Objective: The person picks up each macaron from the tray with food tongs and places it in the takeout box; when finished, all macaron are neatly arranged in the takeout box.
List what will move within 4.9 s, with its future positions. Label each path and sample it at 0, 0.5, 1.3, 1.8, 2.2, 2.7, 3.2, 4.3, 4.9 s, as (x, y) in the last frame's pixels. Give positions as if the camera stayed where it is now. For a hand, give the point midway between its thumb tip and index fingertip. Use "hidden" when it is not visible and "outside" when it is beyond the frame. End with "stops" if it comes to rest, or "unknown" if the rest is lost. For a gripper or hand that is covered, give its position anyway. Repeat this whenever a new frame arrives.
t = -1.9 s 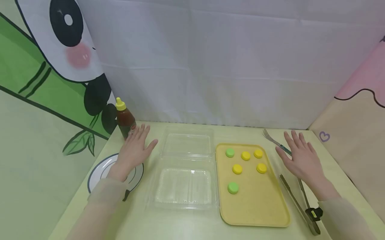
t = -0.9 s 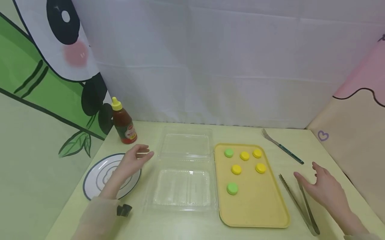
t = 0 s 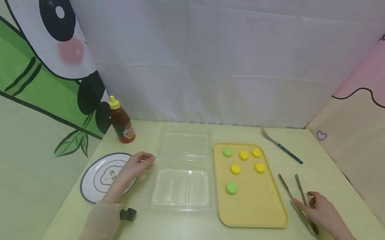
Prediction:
metal food tongs: (300, 204) (299, 203) (300, 199) (303, 191) (305, 184) (302, 169) (295, 159) (276, 158) (274, 159)
right hand: (295, 195) (292, 197) (293, 194) (297, 190) (301, 184) (297, 172) (291, 164) (271, 161) (269, 163)

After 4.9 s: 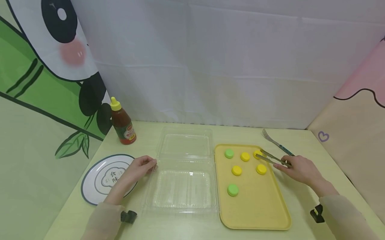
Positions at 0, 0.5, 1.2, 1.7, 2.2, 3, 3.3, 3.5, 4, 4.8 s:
metal food tongs: (276, 160) (276, 160) (276, 160) (275, 157) (268, 153) (244, 151) (235, 152) (230, 154) (215, 159) (197, 168)
yellow macaron: (257, 154) (257, 154) (258, 154) (257, 151) (250, 148) (226, 147) (217, 148) (211, 151) (196, 157) (179, 168)
right hand: (271, 165) (270, 165) (271, 165) (271, 163) (265, 160) (245, 160) (237, 160) (233, 162) (219, 165) (199, 173)

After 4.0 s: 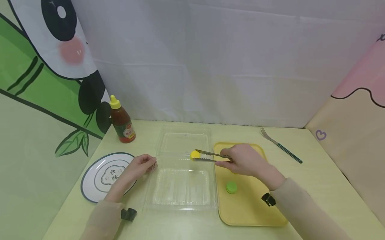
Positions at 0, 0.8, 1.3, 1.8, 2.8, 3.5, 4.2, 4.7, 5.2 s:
metal food tongs: (214, 157) (196, 167) (188, 172) (184, 173) (185, 174) (185, 174) (190, 167) (202, 164) (217, 160)
yellow macaron: (195, 155) (178, 166) (170, 172) (167, 174) stops
right hand: (218, 163) (198, 171) (190, 175) (187, 177) (186, 178) (186, 178) (190, 171) (202, 168) (218, 166)

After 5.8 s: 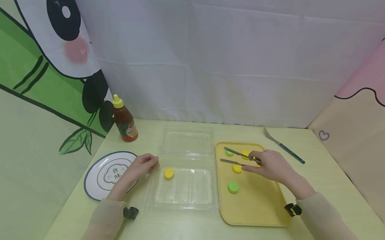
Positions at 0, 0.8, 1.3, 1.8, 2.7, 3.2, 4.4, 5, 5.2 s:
metal food tongs: (242, 159) (266, 165) (273, 168) (278, 171) (281, 173) (281, 173) (281, 171) (278, 166) (275, 164)
yellow macaron: (262, 167) (262, 167) (262, 167) (262, 167) (262, 167) (262, 167) (262, 165) (258, 161) (254, 158)
right hand: (241, 166) (263, 172) (270, 175) (274, 179) (277, 181) (278, 180) (278, 179) (275, 174) (272, 171)

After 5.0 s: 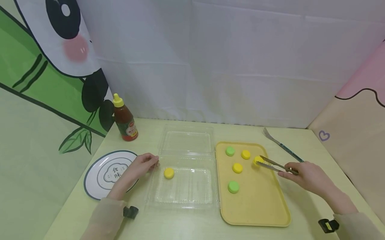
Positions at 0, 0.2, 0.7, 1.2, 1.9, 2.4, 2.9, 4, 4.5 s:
metal food tongs: (279, 167) (275, 164) (260, 158) (240, 156) (215, 163) (201, 171) (193, 178) (184, 188) (184, 189)
yellow macaron: (259, 161) (255, 158) (241, 154) (220, 154) (196, 162) (182, 171) (175, 180) (166, 191) (166, 192)
right hand: (276, 174) (272, 172) (260, 165) (240, 164) (217, 169) (201, 175) (198, 182) (187, 192) (186, 192)

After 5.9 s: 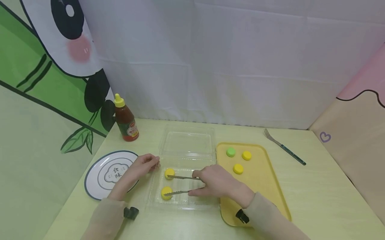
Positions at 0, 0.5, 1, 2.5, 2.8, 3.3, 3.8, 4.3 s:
metal food tongs: (186, 185) (198, 175) (216, 161) (257, 152) (260, 153) (262, 157) stops
right hand: (187, 187) (199, 177) (216, 164) (253, 155) (255, 157) (257, 160) stops

